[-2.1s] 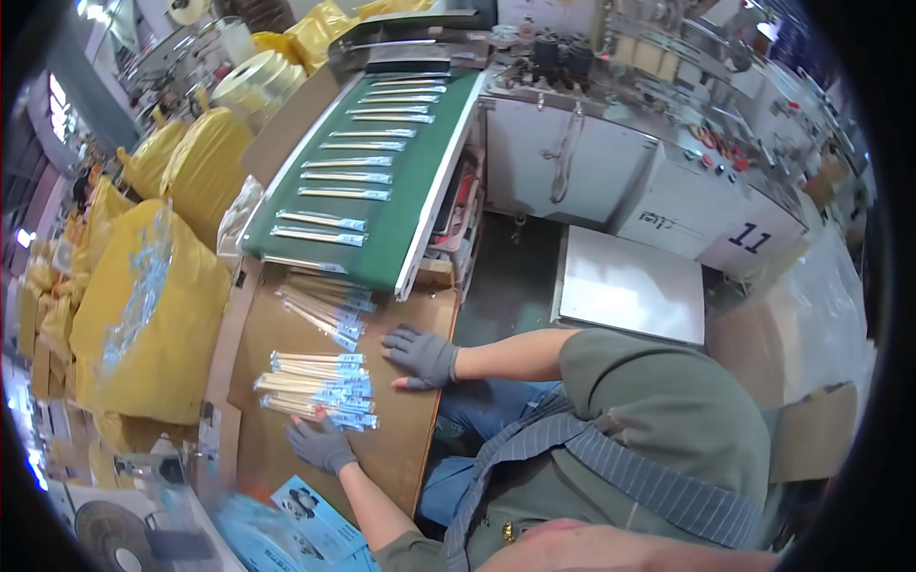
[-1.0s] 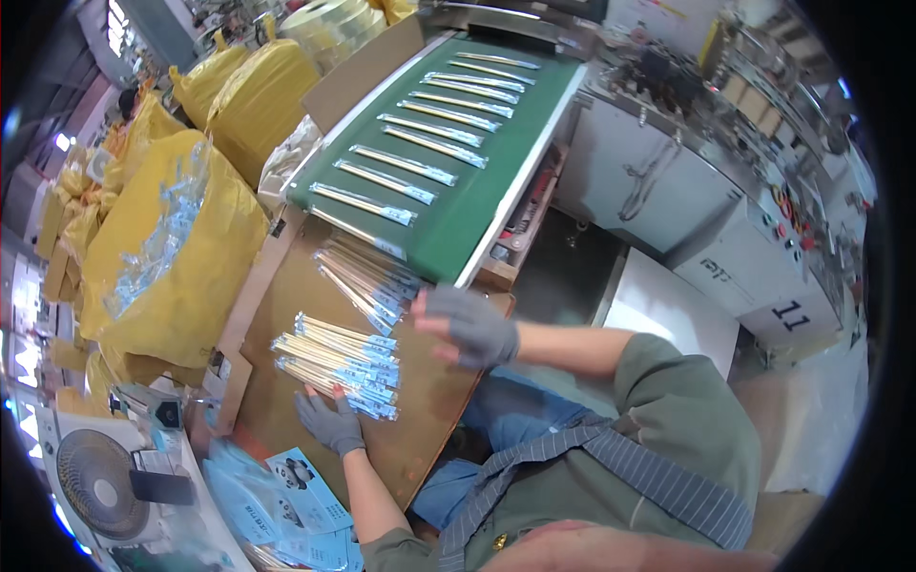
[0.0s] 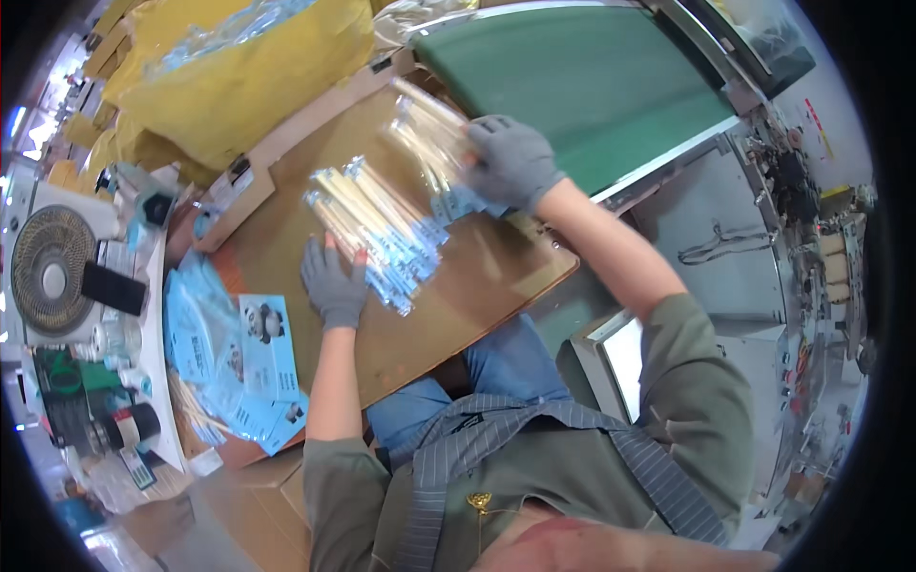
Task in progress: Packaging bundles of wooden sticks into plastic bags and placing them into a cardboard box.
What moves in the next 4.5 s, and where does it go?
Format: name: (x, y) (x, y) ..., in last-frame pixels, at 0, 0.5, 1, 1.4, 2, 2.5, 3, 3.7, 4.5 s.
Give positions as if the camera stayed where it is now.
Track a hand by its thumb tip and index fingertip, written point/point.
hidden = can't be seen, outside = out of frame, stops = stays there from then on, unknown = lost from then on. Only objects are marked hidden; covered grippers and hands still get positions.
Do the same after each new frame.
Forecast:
bundle of wrapped wooden chopsticks: (375, 232) (371, 232) (327, 270) (457, 432) (463, 442) (460, 435) (464, 417) (399, 454) (351, 394)
blue panda-print plastic bag: (266, 347) (266, 347) (266, 347) (266, 347) (273, 360) (340, 299) (342, 341) (384, 445) (343, 398)
left hand: (361, 252)/(327, 232) (343, 200)/(357, 198) (363, 306)/(342, 264) (419, 401)/(450, 366) (295, 362)/(290, 367) (406, 340)/(403, 338) (393, 380)/(385, 365) (337, 407)/(338, 385) (236, 357)/(251, 359)
right hand: (467, 154)/(468, 125) (346, 215)/(369, 209) (337, 307)/(309, 235) (395, 394)/(378, 375) (410, 376)/(407, 382) (404, 387)/(376, 370) (402, 356)/(393, 359) (394, 396)/(403, 365) (311, 330)/(315, 310)

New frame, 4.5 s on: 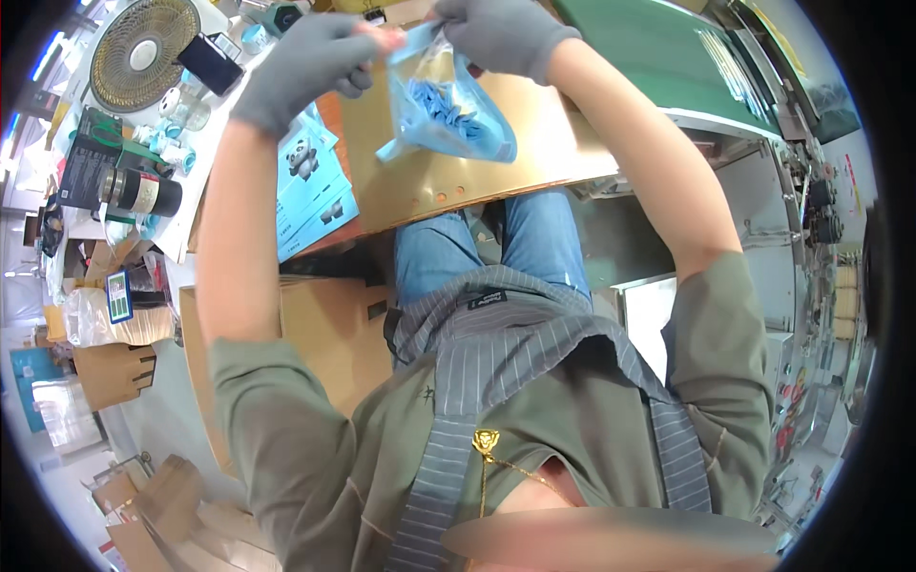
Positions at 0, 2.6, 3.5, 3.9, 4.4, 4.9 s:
single wrapped pair of chopsticks: hidden hidden (498, 99) (480, 91) stops
left hand: (376, 41)/(372, 67) (304, 178)/(306, 192) (512, 110)/(515, 122) (462, 118)/(454, 118) (405, 146)/(396, 141) (431, 117)/(408, 106)
right hand: (450, 40)/(450, 44) (795, 204)/(797, 210) (553, 154)/(540, 158) (500, 140)/(502, 130) (492, 185)/(492, 161) (505, 58)/(531, 59)

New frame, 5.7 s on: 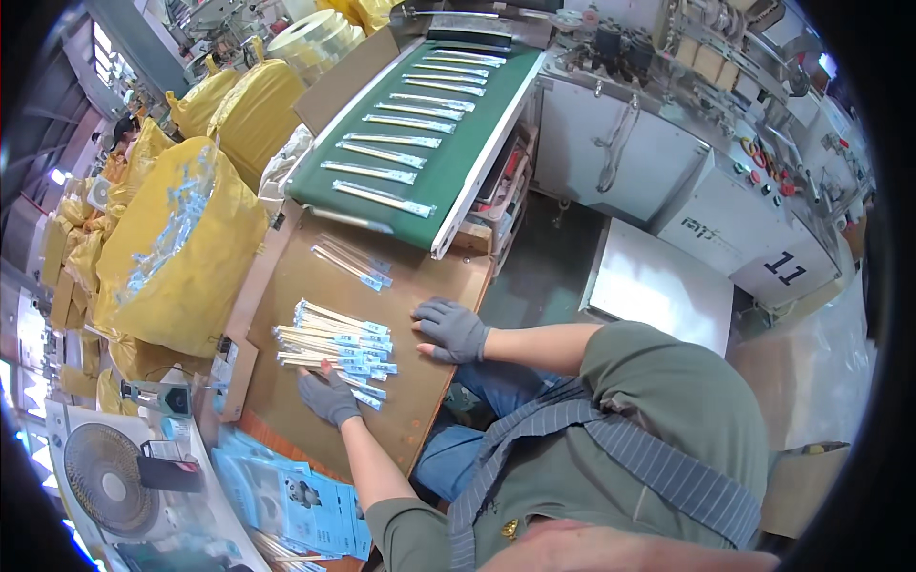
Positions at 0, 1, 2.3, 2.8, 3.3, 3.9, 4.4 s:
right hand: (424, 347)/(420, 326) (427, 354)/(421, 328) (430, 356)/(422, 328) (430, 351)/(422, 326) (429, 350)/(423, 325) (439, 99)/(460, 82) (344, 262)/(336, 218)

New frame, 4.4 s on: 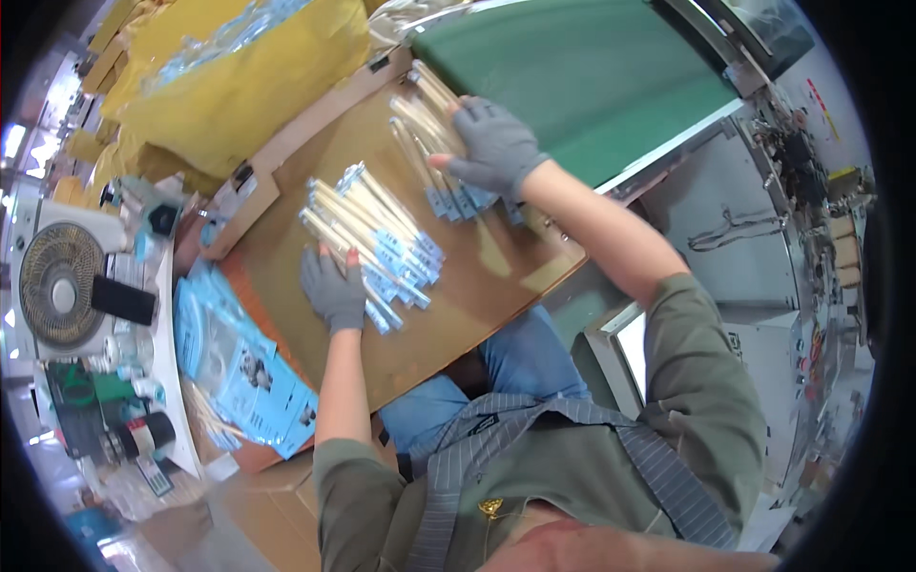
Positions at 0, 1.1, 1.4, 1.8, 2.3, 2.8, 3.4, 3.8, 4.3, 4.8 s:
bundle of wrapped wooden chopsticks: (372, 240) (341, 284) (375, 338) (464, 433) (456, 437) (460, 438) (460, 444) (451, 448) (471, 416) (452, 412)
blue panda-print plastic bag: (238, 365) (238, 365) (238, 365) (238, 365) (238, 365) (238, 362) (233, 360) (236, 348) (344, 325) (346, 319)
left hand: (354, 253)/(323, 244) (372, 314)/(352, 279) (411, 365)/(389, 322) (420, 430)/(437, 396) (271, 392)/(265, 387) (256, 390)/(247, 386) (250, 391)/(247, 396) (297, 345)/(292, 351) (407, 345)/(405, 341) (397, 354)/(390, 347)
right hand: (439, 155)/(458, 100) (350, 328)/(318, 240) (364, 394)/(349, 309) (416, 437)/(399, 419) (416, 409)/(405, 400) (421, 408)/(414, 400) (418, 412)/(416, 408) (399, 426)/(366, 379) (427, 374)/(404, 343) (413, 373)/(403, 362)

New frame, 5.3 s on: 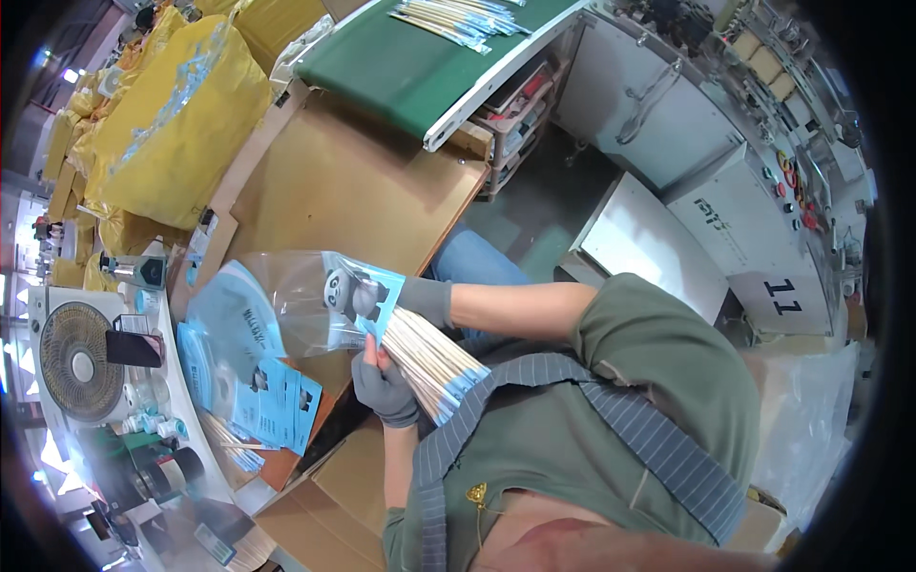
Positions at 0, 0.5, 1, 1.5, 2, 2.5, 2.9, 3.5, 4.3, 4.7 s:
bundle of wrapped wooden chopsticks: (426, 360) (428, 344) (286, 345) (289, 527) (428, 521) hidden hidden hidden hidden hidden
blue panda-print plastic bag: (308, 303) (361, 344) (274, 332) (316, 545) (424, 525) hidden hidden hidden hidden hidden
left hand: (379, 350)/(368, 334) (377, 375)/(373, 359) (242, 365)/(240, 338) (295, 555)/(291, 532) (417, 532)/(425, 536) (281, 535)/(291, 515) outside unknown
right hand: (363, 302)/(353, 308) (421, 304)/(423, 286) (235, 279)/(232, 282) (331, 489)/(276, 483) (345, 393)/(306, 350) (407, 372)/(382, 358) (456, 310)/(438, 292) (440, 295)/(428, 279) (390, 268)/(378, 247) (373, 261)/(365, 230)

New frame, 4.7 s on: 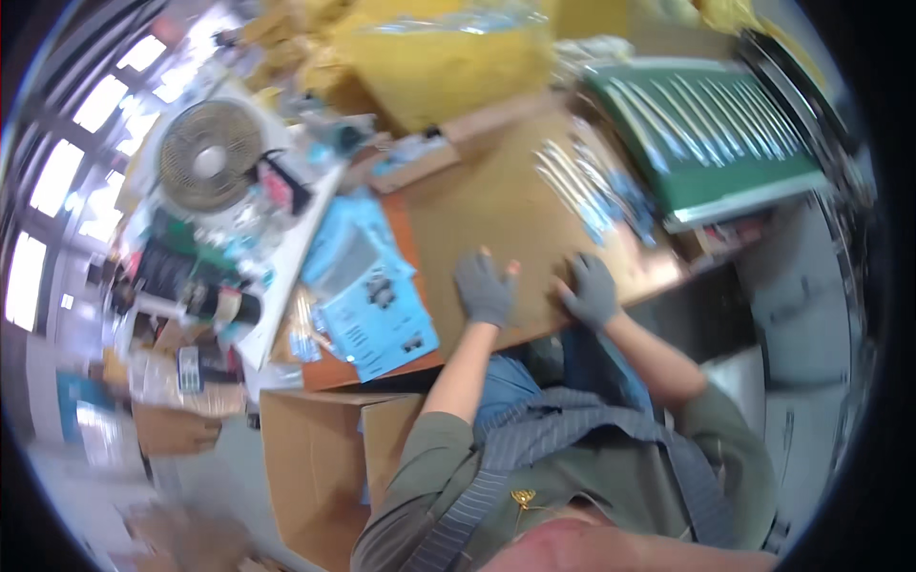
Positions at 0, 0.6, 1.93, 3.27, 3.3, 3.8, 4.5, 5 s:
bundle of wrapped wooden chopsticks: (590, 186) (542, 200) (534, 200) (534, 200) (534, 200) (534, 200) (522, 222) (508, 220)
left hand: (512, 266)/(478, 248) (522, 230)/(497, 211) (523, 228)/(489, 203) (519, 239)/(493, 211) (519, 240)/(493, 211) (520, 241)/(497, 213) (503, 181)/(516, 190) (525, 246)/(506, 204)
right hand: (557, 279)/(567, 250) (561, 169)/(570, 165) (603, 275)/(609, 255) (739, 166)/(749, 166) (734, 162)/(744, 161) (677, 122)/(687, 116) (503, 191)/(512, 192) (510, 248)/(503, 169)

